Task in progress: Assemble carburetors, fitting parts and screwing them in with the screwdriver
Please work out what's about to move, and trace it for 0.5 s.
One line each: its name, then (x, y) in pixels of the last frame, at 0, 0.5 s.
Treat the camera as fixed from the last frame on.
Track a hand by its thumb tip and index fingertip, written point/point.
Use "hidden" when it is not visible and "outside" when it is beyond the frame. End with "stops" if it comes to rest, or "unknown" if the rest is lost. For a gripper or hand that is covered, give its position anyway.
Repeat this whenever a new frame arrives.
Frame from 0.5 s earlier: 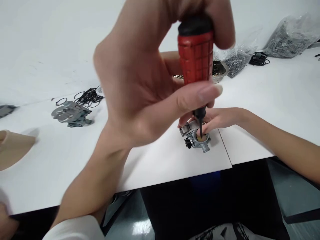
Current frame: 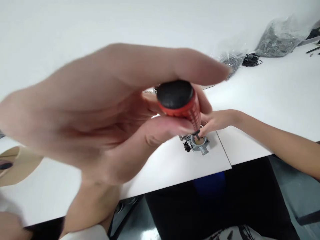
red-handled screwdriver: (184, 107) (175, 90)

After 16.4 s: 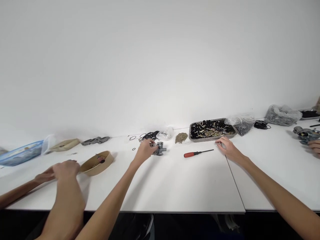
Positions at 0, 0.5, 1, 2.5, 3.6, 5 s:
gray metal carburetor: (158, 149) (217, 165) (213, 167) stops
brass shaft with black lever: hidden hidden hidden (213, 127) (192, 141) (196, 144)
left hand: (161, 144)/(156, 144) (213, 166)/(212, 158) (204, 148)/(203, 151) (193, 139)/(192, 141) (192, 138)/(190, 140) (197, 143)/(196, 141)
right hand: (218, 144)/(216, 145) (221, 142)/(219, 143) (222, 130)/(218, 128) (214, 125)/(213, 126) (216, 132)/(214, 131) (194, 144)/(191, 136)

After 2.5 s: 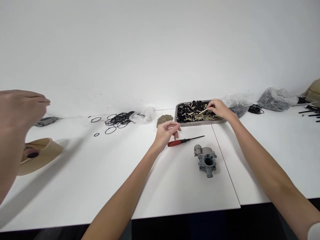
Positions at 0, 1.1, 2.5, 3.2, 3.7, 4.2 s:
brass shaft with black lever: (204, 111) (179, 126) (183, 130) (186, 159) (186, 162) (197, 162)
left hand: (182, 125)/(180, 127) (180, 123)/(177, 125) (187, 130)/(184, 127) (187, 158)/(185, 157) (192, 164)/(187, 162) (197, 163)/(196, 160)
right hand: (207, 108)/(206, 110) (208, 116)/(206, 115) (182, 132)/(178, 121) (197, 140)/(194, 152) stops

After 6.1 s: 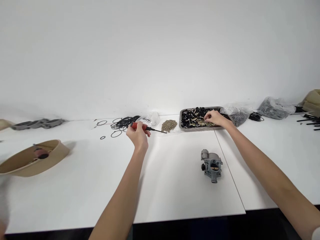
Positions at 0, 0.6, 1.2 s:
right hand: (206, 120)/(205, 120) (204, 123)/(205, 122) (213, 138)/(212, 137)

